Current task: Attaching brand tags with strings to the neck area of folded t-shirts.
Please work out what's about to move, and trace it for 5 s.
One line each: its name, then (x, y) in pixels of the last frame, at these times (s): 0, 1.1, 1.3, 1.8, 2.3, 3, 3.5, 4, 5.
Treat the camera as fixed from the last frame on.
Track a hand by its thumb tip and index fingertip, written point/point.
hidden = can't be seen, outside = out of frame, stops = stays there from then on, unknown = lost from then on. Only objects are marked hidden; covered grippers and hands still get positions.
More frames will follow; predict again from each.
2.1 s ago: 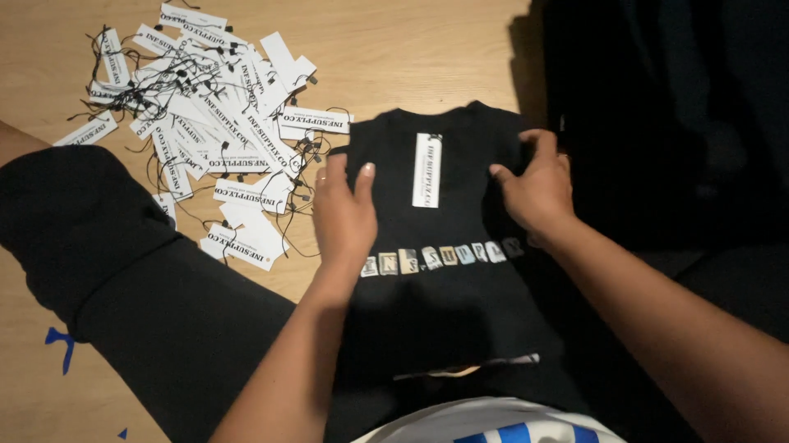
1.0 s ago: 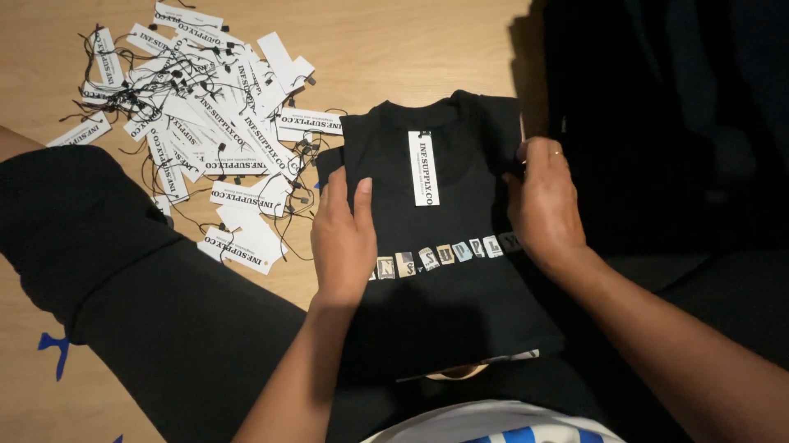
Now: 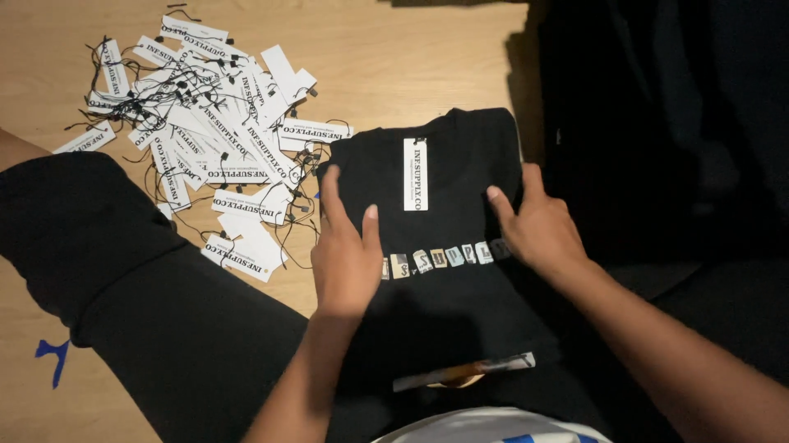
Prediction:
black t-shirt with cut-out lettering: (439, 244) (426, 166) (496, 112) (718, 80) (708, 92) (704, 82) stops
black t-shirt with banana print: (464, 372) (464, 372) (464, 372) (464, 372) (464, 372) (464, 372) (440, 262) (439, 270) (456, 294)
left hand: (370, 210)/(332, 167) (344, 89)/(313, 1) outside outside outside (773, 54)/outside (427, 252)/(395, 217) (426, 258)/(392, 220) (337, 230)/(322, 225)
right hand: (492, 190)/(514, 177) (572, 72)/outside outside outside outside outside (459, 275)/(461, 231) (480, 257)/(490, 220) (432, 259)/(428, 219)

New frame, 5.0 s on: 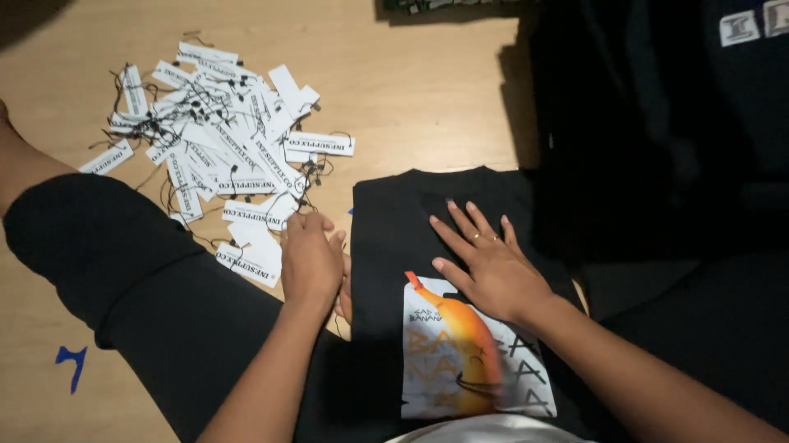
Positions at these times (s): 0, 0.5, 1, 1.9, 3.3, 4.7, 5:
white brand tag with black string: (256, 215) (256, 215) (256, 216) (321, 223) stops
left hand: (343, 237)/(328, 232) (298, 233)/(293, 231) (345, 251)/(341, 251) (432, 200)/(427, 207) (444, 189)/(439, 197) (446, 199)/(440, 205) (450, 201)/(443, 203)
right hand: (434, 261)/(430, 223) (436, 263)/(431, 226) (436, 260)/(431, 226) (450, 242)/(447, 208) (453, 200)/(453, 195) stops

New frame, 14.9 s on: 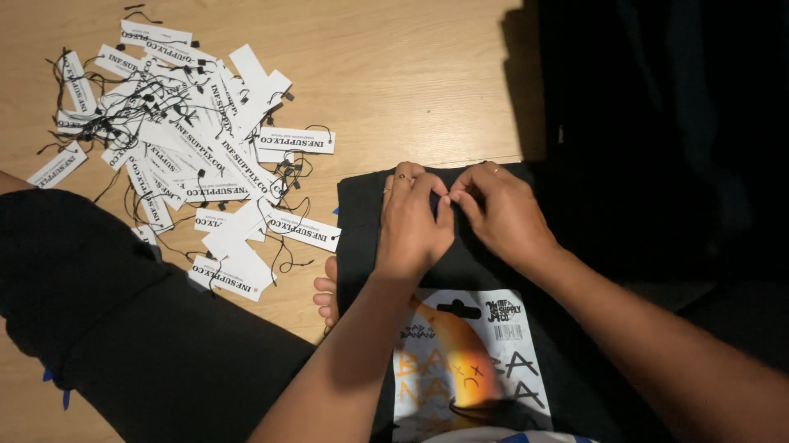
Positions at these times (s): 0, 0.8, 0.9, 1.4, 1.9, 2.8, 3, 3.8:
white brand tag with black string: (303, 229) (324, 235) (310, 252) (420, 248) (432, 239) (449, 247) stops
left hand: (446, 203)/(440, 199) (407, 221)/(402, 225) (389, 218)/(391, 215) (435, 212)/(426, 205) (429, 204)/(423, 189) (448, 225)/(423, 199) (455, 242)/(422, 207) (447, 230)/(432, 227)
right hand: (453, 195)/(458, 191) (493, 173)/(494, 168) (495, 174)/(496, 171) (497, 205)/(492, 200) (477, 242)/(471, 236) (470, 260)/(472, 252) (469, 261)/(469, 252) (477, 222)/(469, 219)

